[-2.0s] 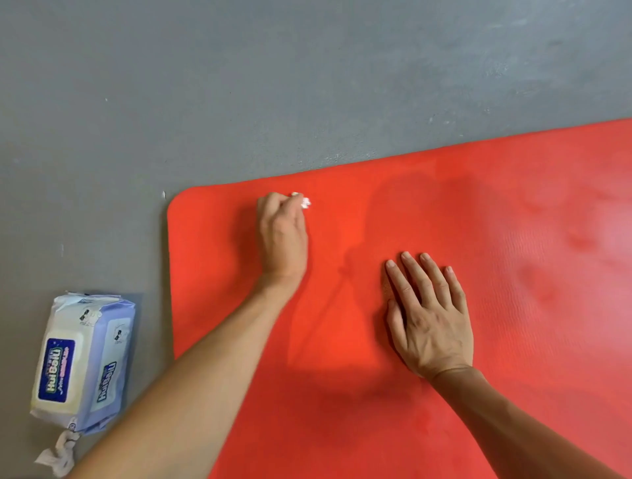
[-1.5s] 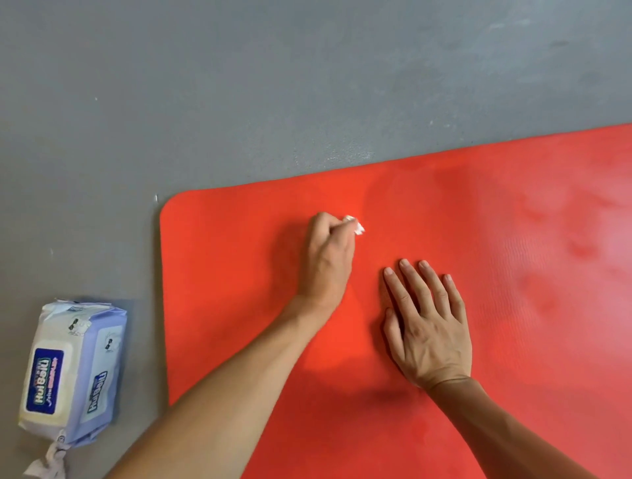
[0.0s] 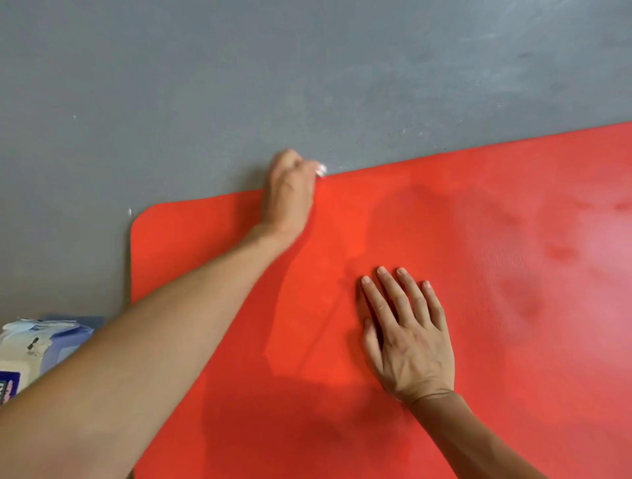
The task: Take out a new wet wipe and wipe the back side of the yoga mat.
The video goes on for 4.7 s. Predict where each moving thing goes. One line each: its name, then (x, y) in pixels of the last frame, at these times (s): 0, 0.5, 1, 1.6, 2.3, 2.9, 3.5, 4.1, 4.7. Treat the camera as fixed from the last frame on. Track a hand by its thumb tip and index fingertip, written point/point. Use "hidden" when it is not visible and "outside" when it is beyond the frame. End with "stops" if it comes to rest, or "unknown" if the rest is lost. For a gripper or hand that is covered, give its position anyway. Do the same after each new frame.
crumpled white wet wipe: (320, 170) (355, 181) (370, 199) (420, 193) (364, 170) (330, 209) (417, 262) (339, 250) (392, 294)
left hand: (313, 171)/(318, 171) (350, 182)/(356, 180) (364, 204)/(369, 201) (411, 200)/(415, 195) (357, 181)/(363, 176) (326, 220)/(329, 214) (416, 267)/(417, 267) (334, 263)/(339, 254) (391, 313)/(397, 310)
right hand: (373, 317)/(373, 276) (374, 318)/(374, 277) (374, 321)/(374, 278) (450, 309)/(469, 267) (453, 310)/(473, 268) (453, 307)/(473, 266) (454, 309)/(474, 267) stops

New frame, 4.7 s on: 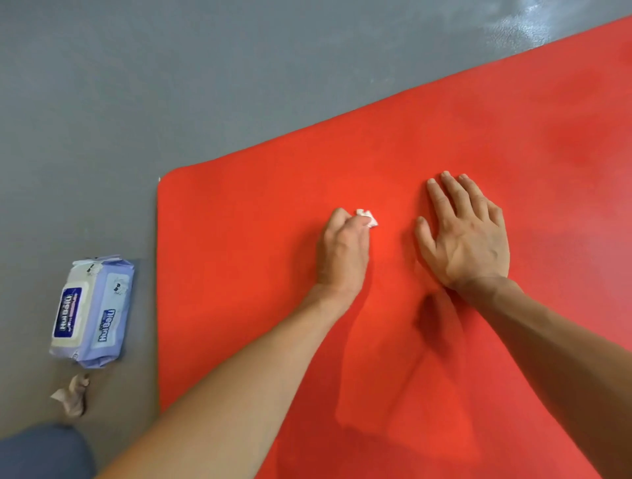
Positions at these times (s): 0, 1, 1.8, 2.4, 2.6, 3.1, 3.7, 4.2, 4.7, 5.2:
crumpled white wet wipe: (368, 217) (369, 224) (303, 251) (376, 244) (409, 263) (406, 282) (414, 284) (367, 311) (359, 327) (426, 326)
left hand: (361, 226)/(367, 224) (361, 230)/(368, 230) (293, 257)/(302, 249) (371, 253)/(380, 249) (400, 265)/(402, 267) (413, 303)/(395, 264) (341, 366)/(313, 319) stops
right hand: (422, 218)/(438, 181) (398, 296)/(426, 199) (398, 305)/(432, 210) (409, 310)/(441, 243) (448, 299)/(445, 247) (454, 292)/(447, 245) (451, 292)/(443, 248) (383, 328)/(376, 318) (385, 347)/(366, 330) (431, 340)/(436, 347)

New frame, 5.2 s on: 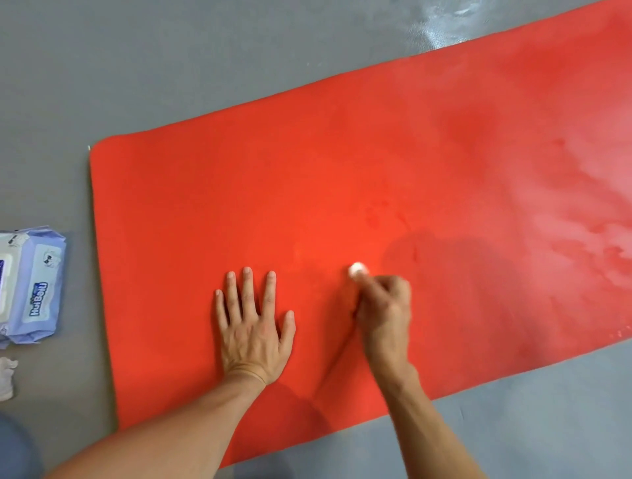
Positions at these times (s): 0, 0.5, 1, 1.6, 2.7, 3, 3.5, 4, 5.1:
crumpled white wet wipe: (357, 270) (357, 217) (308, 251) (375, 265) (295, 395) (345, 369) (373, 369) (364, 366) (279, 388)
left hand: (285, 312)/(266, 274) (284, 313)/(266, 273) (283, 315)/(266, 274) (284, 310)/(268, 273) (296, 340)/(282, 291) (272, 425)/(285, 323) (274, 428)/(273, 318) (274, 431)/(271, 318) (274, 425)/(265, 315)
right hand: (359, 276)/(364, 284) (362, 223)/(362, 218) (319, 265)/(309, 253) (386, 273)/(380, 264) (302, 411)/(294, 396) (349, 396)/(343, 374) (368, 391)/(370, 371) (368, 388)/(362, 393) (296, 393)/(278, 377)

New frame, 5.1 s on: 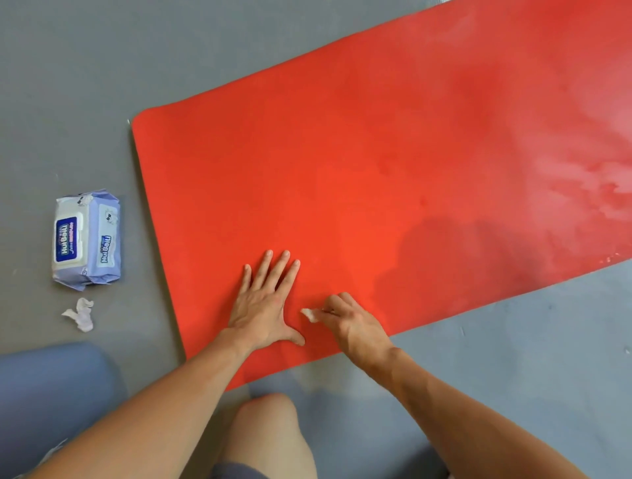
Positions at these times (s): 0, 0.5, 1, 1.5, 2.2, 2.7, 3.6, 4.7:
crumpled white wet wipe: (309, 315) (377, 299) (442, 274) (453, 266) (444, 265) (410, 247) (398, 227) (391, 228)
left hand: (306, 343)/(294, 256) (333, 302)/(310, 266) (389, 278)/(386, 242) (386, 277)/(385, 242) (384, 277)/(385, 242) (385, 272)/(388, 242) (369, 248)/(368, 217) (359, 250)/(359, 214)
right hand: (324, 314)/(308, 304) (389, 309)/(378, 296) (445, 283)/(442, 288) (451, 281)/(457, 282) (438, 275)/(434, 277) (420, 266)/(412, 249) (399, 231)/(402, 236) (402, 225)/(389, 226)

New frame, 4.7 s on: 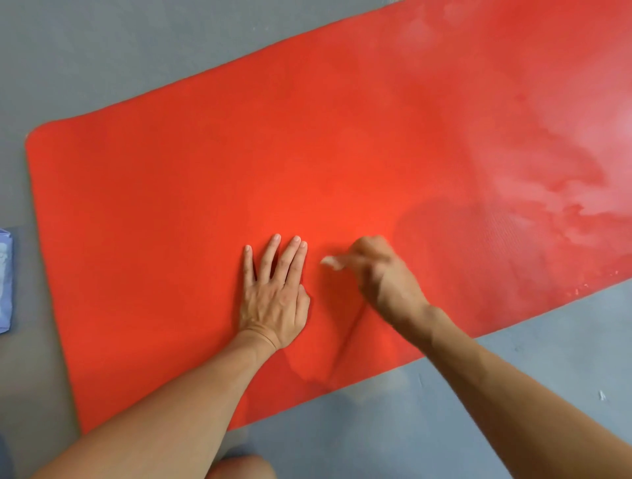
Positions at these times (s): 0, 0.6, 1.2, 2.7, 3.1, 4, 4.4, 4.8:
crumpled white wet wipe: (332, 262) (413, 234) (307, 239) (301, 201) (323, 171) (288, 177) (321, 149) (352, 131)
left hand: (299, 286)/(299, 244) (298, 286)/(300, 244) (297, 227)/(289, 191) (297, 227)/(287, 194) (295, 230)/(288, 193) (295, 229)/(284, 195) (294, 222)/(289, 194) (271, 185)/(262, 155)
right hand: (343, 259)/(330, 258) (416, 252)/(412, 244) (302, 247)/(308, 254) (314, 216)/(305, 198) (335, 189)/(331, 166) (302, 190)/(291, 171) (328, 162)/(321, 154) (358, 129)/(356, 130)

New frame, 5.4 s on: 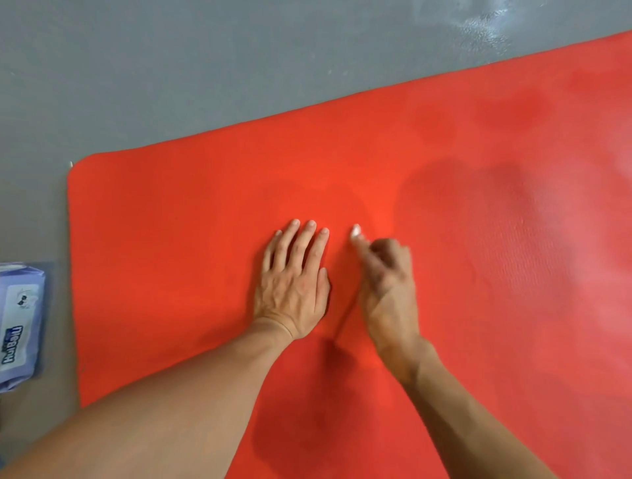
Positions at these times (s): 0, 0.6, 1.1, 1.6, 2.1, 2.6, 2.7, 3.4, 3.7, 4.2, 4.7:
crumpled white wet wipe: (355, 232) (362, 214) (410, 178) (420, 160) (414, 180) (325, 228) (331, 224) (382, 160) (374, 161) (386, 134) (386, 119)
left hand: (319, 267)/(318, 227) (320, 267)/(319, 227) (320, 267)/(318, 227) (320, 264)/(317, 226) (321, 265)/(318, 227) (306, 221)/(291, 185) (309, 223)/(295, 185) (307, 224)/(301, 186) stops
right hand: (363, 255)/(357, 226) (381, 234)/(369, 227) (419, 193)/(411, 189) (430, 172)/(420, 174) (422, 197)/(412, 192) (341, 240)/(325, 225) (351, 237)/(334, 223) (391, 164)/(386, 161) (388, 168)/(378, 164) (401, 145)/(391, 130) (387, 125)/(387, 123)

